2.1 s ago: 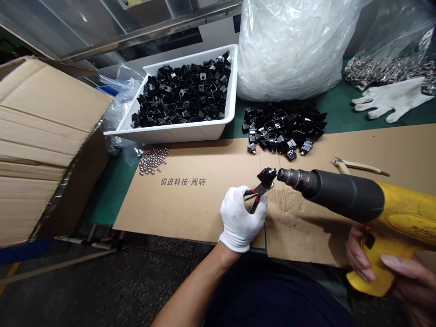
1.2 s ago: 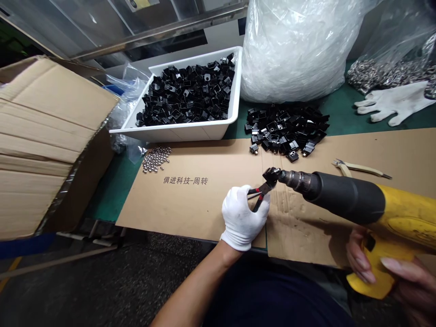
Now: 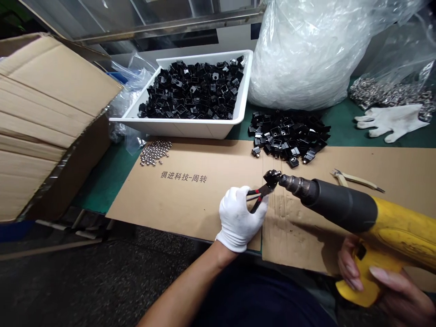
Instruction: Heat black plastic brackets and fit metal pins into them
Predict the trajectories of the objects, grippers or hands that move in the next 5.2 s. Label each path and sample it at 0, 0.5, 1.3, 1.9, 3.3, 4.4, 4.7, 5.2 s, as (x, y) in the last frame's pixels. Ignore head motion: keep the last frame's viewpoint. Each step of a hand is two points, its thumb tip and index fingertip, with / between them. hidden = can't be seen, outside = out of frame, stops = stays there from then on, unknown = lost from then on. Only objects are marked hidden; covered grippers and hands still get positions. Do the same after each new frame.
yellow heat gun: (378, 224) (382, 225) (378, 226) (377, 224) outside outside stops
red and black pliers: (261, 193) (261, 194) (260, 194) (260, 193) hidden (222, 223) (225, 221) (248, 221)
black plastic bracket: (272, 178) (273, 178) (273, 178) (270, 177) hidden (236, 200) (241, 202) (270, 209)
metal hex key: hidden hidden hidden hidden (254, 186) (248, 201) (254, 186) (306, 216)
small metal pin: hidden hidden hidden (275, 173) hidden (239, 199) (245, 200) (274, 208)
right hand: (373, 267)/(353, 250) (374, 268)/(352, 250) (375, 267)/(351, 247) (375, 267)/(348, 249) outside (256, 189)/(258, 191) (259, 193)/(255, 191) (322, 229)/(316, 211)

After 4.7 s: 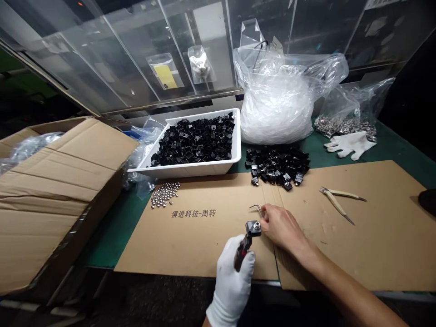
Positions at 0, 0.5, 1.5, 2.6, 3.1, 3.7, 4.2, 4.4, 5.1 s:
red and black pliers: (243, 249) (263, 246) (269, 251) (271, 250) (267, 246) (264, 242) (262, 240) (261, 238) (267, 244)
black plastic bracket: (253, 228) (279, 230) (286, 236) (283, 233) (277, 227) (272, 222) (269, 218) (267, 217) (273, 223)
metal hex key: (261, 213) (314, 234) (313, 246) (308, 243) (300, 240) (292, 233) (286, 228) (283, 226) (295, 230)
small metal pin: (257, 225) (283, 229) (292, 234) (290, 232) (284, 226) (279, 222) (275, 219) (273, 217) (279, 222)
left hand: (251, 252)/(251, 242) (271, 251)/(268, 244) (276, 257)/(273, 252) (277, 252)/(278, 265) (272, 249)/(274, 264) (268, 245)/(272, 260) (266, 242)/(271, 257) (265, 240)/(271, 256) (273, 247)/(278, 257)
right hand: (267, 218)/(263, 217) (324, 238)/(315, 223) (318, 251)/(309, 235) (312, 248)/(307, 232) (303, 248)/(300, 231) (295, 244)/(293, 228) (288, 240)/(286, 228) (284, 240)/(282, 227) unknown

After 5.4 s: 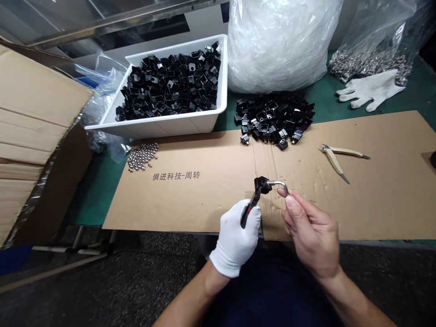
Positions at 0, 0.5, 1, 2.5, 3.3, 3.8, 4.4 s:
red and black pliers: (250, 206) (249, 205) (222, 204) (167, 217) (166, 216) (170, 214) (161, 223)
black plastic bracket: (262, 185) (265, 189) (232, 183) (163, 200) (163, 200) (166, 199) (154, 207)
metal hex key: (287, 192) (296, 187) (263, 184) (150, 165) (161, 165) (158, 159) (148, 174)
small metal pin: (269, 183) (275, 185) (245, 182) (142, 167) (151, 169) (149, 165) (140, 177)
left hand: (256, 209)/(257, 217) (254, 208)/(251, 216) (225, 205)/(233, 215) (158, 222)/(186, 218) (156, 222)/(186, 217) (161, 221)/(188, 216) (153, 229)/(179, 220)
right hand: (286, 204)/(280, 189) (299, 192)/(283, 187) (266, 184)/(258, 186) (144, 168)/(154, 168) (156, 167)/(164, 165) (155, 163)/(163, 162) (145, 176)/(152, 175)

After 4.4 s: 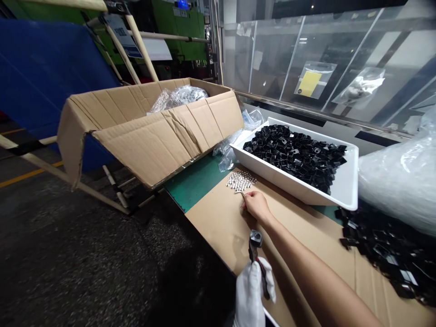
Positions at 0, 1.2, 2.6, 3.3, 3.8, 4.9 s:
red and black pliers: (255, 259) (285, 172) (339, 227) (346, 227) (345, 230) (348, 237)
black plastic bracket: (345, 243) (345, 243) (345, 243) (347, 235) (347, 234) (350, 232)
metal hex key: (243, 194) (375, 326) outside stops
left hand: (253, 262)/(271, 272) (289, 180)/(280, 172) (334, 230)/(333, 218) (344, 233)/(337, 217) (353, 243)/(335, 223) (349, 244)/(343, 246)
right hand: (241, 195)/(242, 197) outside outside outside outside outside

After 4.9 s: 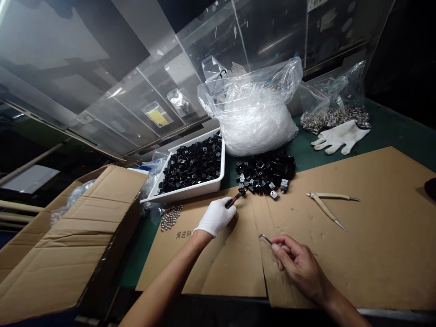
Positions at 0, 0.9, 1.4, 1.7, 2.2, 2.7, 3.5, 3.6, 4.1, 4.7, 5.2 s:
yellow heat gun: hidden hidden hidden hidden (350, 234) (341, 231) stops
red and black pliers: (232, 202) (245, 231) (248, 233) (243, 227) stops
black plastic bracket: (243, 192) (257, 211) (259, 210) (250, 208) (253, 207) stops
metal hex key: (270, 243) (281, 238) stops
left hand: (233, 206)/(235, 209) (252, 233)/(256, 230) (255, 233)/(260, 232) (245, 228)/(253, 227) (247, 228)/(251, 224) stops

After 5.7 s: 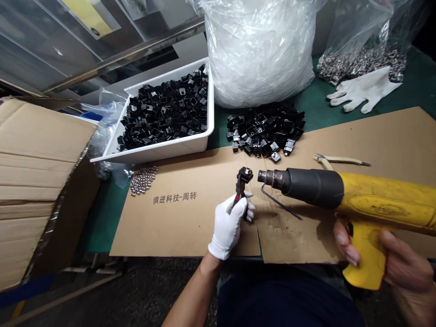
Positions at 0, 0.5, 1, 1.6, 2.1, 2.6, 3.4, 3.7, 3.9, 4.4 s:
black plastic bracket: (245, 175) (246, 177) (247, 178) (247, 178) (241, 184) (243, 187) stops
left hand: (245, 197)/(250, 196) (243, 199)/(250, 199) (243, 201)/(251, 201) (243, 202)/(251, 202) (232, 206)/(247, 212) (233, 209)/(246, 217) stops
right hand: (383, 234)/(344, 220) (381, 233)/(342, 218) (381, 232)/(342, 217) (382, 234)/(341, 220) (382, 235)/(342, 219) (383, 235)/(345, 226) (385, 238)/(347, 229) (386, 236)/(344, 222) (386, 238)/(343, 223) (386, 237)/(341, 219)

